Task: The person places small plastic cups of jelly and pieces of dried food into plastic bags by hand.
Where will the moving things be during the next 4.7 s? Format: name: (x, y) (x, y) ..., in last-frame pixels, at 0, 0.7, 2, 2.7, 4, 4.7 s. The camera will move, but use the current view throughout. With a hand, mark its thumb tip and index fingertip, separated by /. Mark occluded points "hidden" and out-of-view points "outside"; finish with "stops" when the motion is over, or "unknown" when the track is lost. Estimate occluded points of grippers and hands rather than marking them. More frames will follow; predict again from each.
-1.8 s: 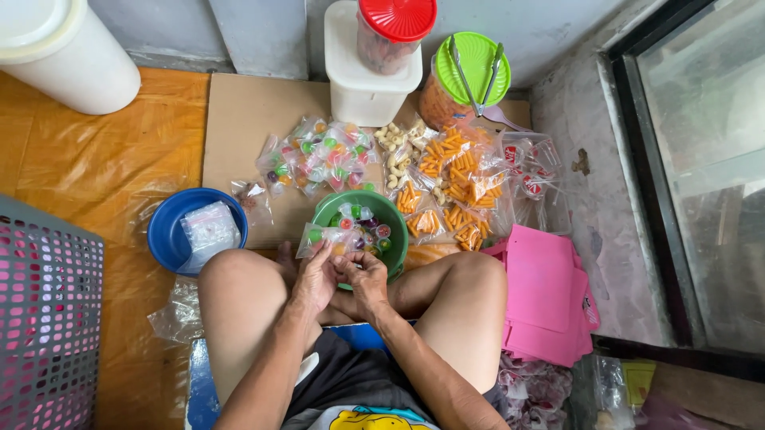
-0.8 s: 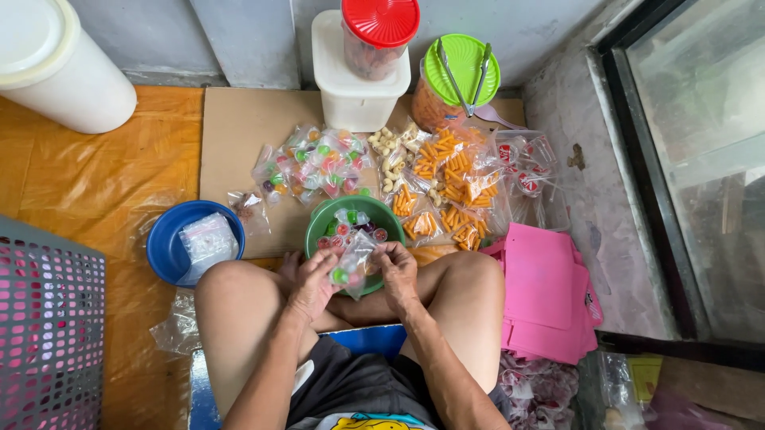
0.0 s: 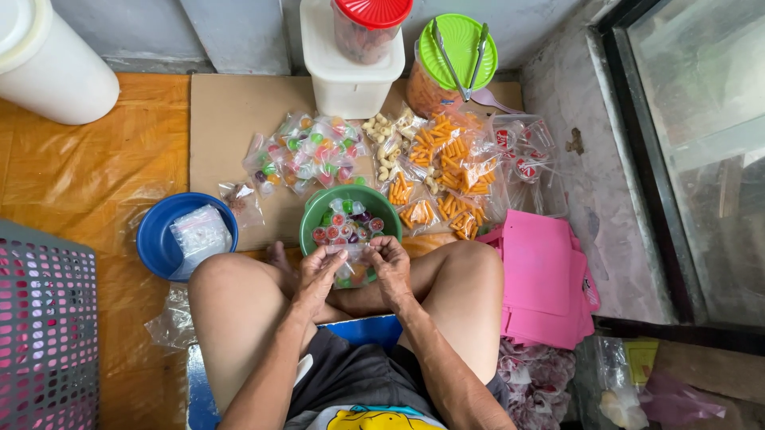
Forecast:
small clear plastic bag of jelly cups: (350, 265) (352, 268) (389, 245) (341, 269) (362, 170) (362, 170)
left hand: (347, 252)/(346, 249) (348, 255)/(349, 253) (319, 241)/(310, 232) (325, 241)/(327, 244) (174, 242)/(172, 242) (345, 285)/(350, 282)
right hand: (366, 248)/(370, 243) (358, 254)/(369, 242) (407, 236)/(417, 233) (333, 277)/(340, 270) (360, 258)/(364, 262) (356, 278)/(359, 279)

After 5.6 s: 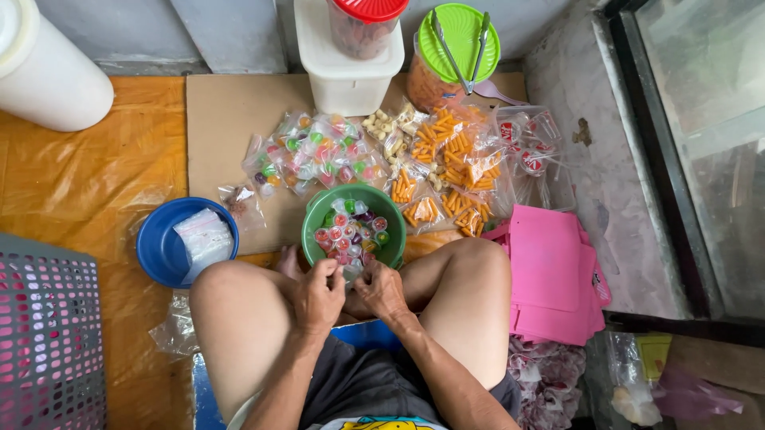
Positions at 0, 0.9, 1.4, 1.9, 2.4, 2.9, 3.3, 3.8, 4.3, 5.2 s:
small clear plastic bag for jelly cups: (351, 275) (299, 252) (298, 252) (303, 251) (309, 242) (320, 249) (315, 247) (309, 249) (316, 249) (324, 258)
red jelly cup: hidden hidden (336, 239) (327, 249) (333, 246) (327, 246) (302, 242) (295, 247) (306, 245) hidden
left hand: (340, 260)/(337, 256) (304, 240)/(304, 248) (298, 236)/(303, 245) (298, 237)/(303, 244) (322, 236)/(324, 232) (349, 256)/(334, 232) (313, 240)/(306, 232) (319, 242)/(296, 238) (330, 242)/(310, 238) (331, 245)/(316, 241)
right hand: (357, 278)/(364, 281) (336, 245)/(342, 244) (337, 249)/(343, 252) (330, 256)/(333, 262) (341, 249)/(338, 245) (352, 257)/(343, 252) (345, 249)/(334, 245) (337, 213)/(348, 215) (339, 257)/(341, 244) (344, 259)/(352, 253)

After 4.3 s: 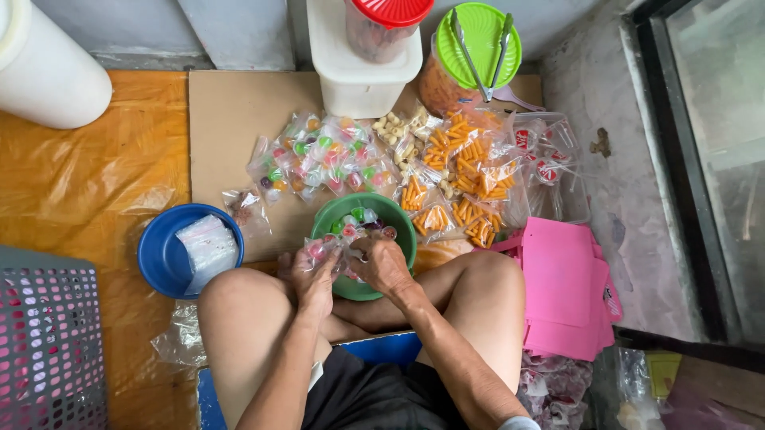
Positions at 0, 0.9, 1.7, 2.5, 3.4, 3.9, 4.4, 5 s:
small clear plastic bag for jelly cups: (325, 254) (333, 265) (336, 264) (332, 259) (341, 258) (343, 258) (316, 254) (320, 251)
left hand: (340, 248)/(319, 243) (341, 251)/(325, 246) (348, 256)/(314, 243) (348, 249)/(324, 237) (325, 247)/(338, 238) (335, 249)/(336, 243) (320, 244)/(302, 246) (332, 244)/(305, 243)
right hand: (349, 264)/(351, 250) (354, 266)/(362, 259) (360, 269)/(368, 261) (352, 269)/(359, 266) (358, 274)/(352, 272) (362, 282)/(350, 272) (388, 243)/(387, 243) (357, 240)/(358, 234)

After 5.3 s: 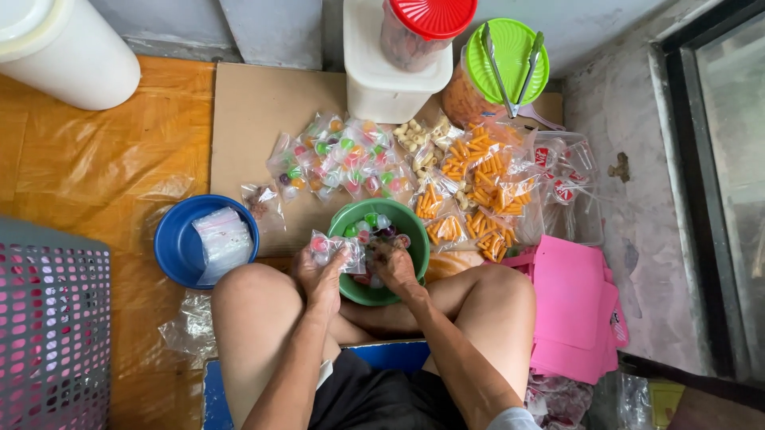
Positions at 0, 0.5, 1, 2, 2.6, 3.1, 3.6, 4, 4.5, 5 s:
small clear plastic bag for jelly cups: (337, 252) (328, 253) (330, 250) (345, 260) (339, 254) (340, 251) (350, 256) (358, 260) (380, 296) (374, 290)
left hand: (351, 247)/(324, 243) (337, 242)/(313, 245) (340, 241)/(316, 242) (365, 256)/(338, 246) (357, 247)/(327, 247) (355, 245)/(328, 245) (373, 259)/(346, 246) (357, 253)/(345, 251) (377, 276)/(375, 272) (374, 267)/(371, 273)
right hand: (372, 264)/(373, 258) (370, 260)/(369, 256) (361, 263)/(353, 236) (362, 267)/(365, 262) (389, 238)/(385, 233) (368, 256)/(375, 241) (367, 269)/(365, 265) (373, 268)/(372, 270) (394, 277)/(396, 285) (388, 271)/(389, 275)

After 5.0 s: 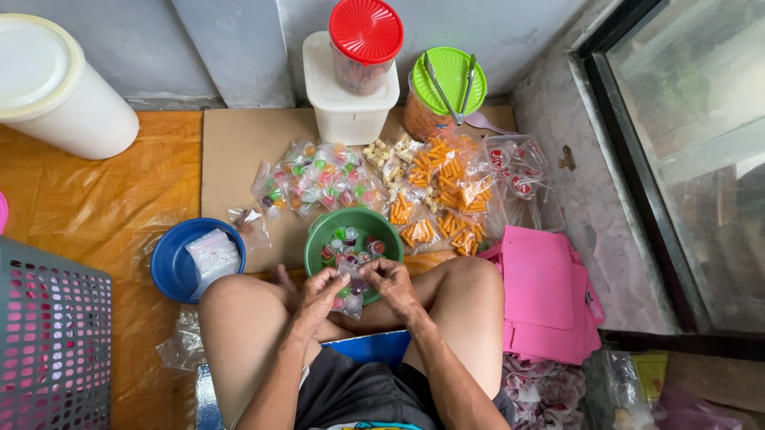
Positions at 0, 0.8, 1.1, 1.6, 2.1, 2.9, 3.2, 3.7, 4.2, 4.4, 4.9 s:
small clear plastic bag for jelly cups: (349, 294) (355, 285) (353, 285) (352, 286) (352, 285) (357, 286) (354, 283) (352, 284) (362, 281) (362, 278) (355, 285)
left hand: (348, 273)/(347, 280) (350, 275)/(351, 271) (351, 279)/(344, 267) (349, 277)/(341, 267) (350, 279)/(341, 266) (355, 285)/(345, 268) (352, 284)/(342, 269) (338, 274)/(326, 270) (358, 281)/(344, 260) (356, 281)/(344, 264) (342, 274)/(329, 269)
right hand: (359, 273)/(361, 277) (363, 274)/(371, 267) (361, 275)/(371, 268) (361, 275)/(368, 269) (354, 283)/(360, 273) (358, 286)/(364, 277) (358, 288)/(363, 279) (371, 281)/(378, 272) (374, 264)/(381, 260) (369, 268)/(376, 263) (368, 269)/(375, 265)

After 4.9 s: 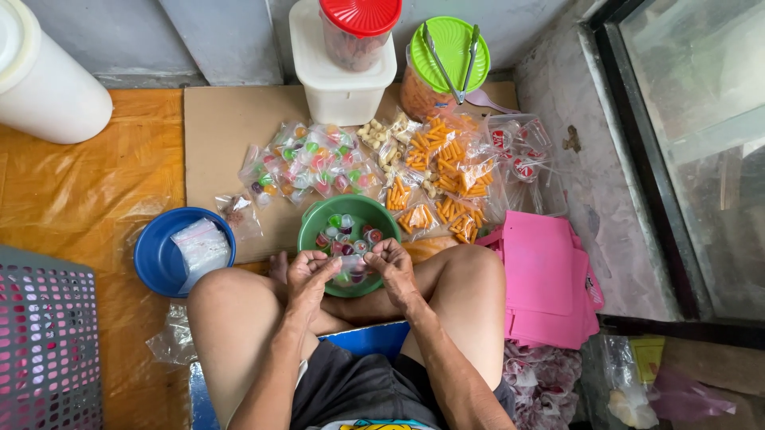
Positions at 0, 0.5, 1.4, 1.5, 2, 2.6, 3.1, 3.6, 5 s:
small clear plastic bag for jelly cups: (350, 270) (337, 279) (331, 185) stops
small empty clear plastic bag: hidden hidden hidden (195, 244) (190, 260) (341, 273) (340, 283) (357, 280) (353, 277)
left hand: (337, 260)/(324, 255) (317, 250)/(309, 253) (189, 242)/(172, 245) (205, 253)/(176, 253) (183, 264)/(185, 260) (322, 285)/(331, 283) (340, 285)/(329, 261) (355, 284)/(347, 279) (347, 285)/(344, 272)
right hand: (364, 255)/(371, 250) (333, 272)/(341, 261) (355, 272)/(355, 270) (351, 278)/(352, 278) (356, 272)/(358, 272) (341, 282)/(339, 251) (351, 290)/(358, 275) (360, 274)/(362, 271) (353, 277)/(356, 273)

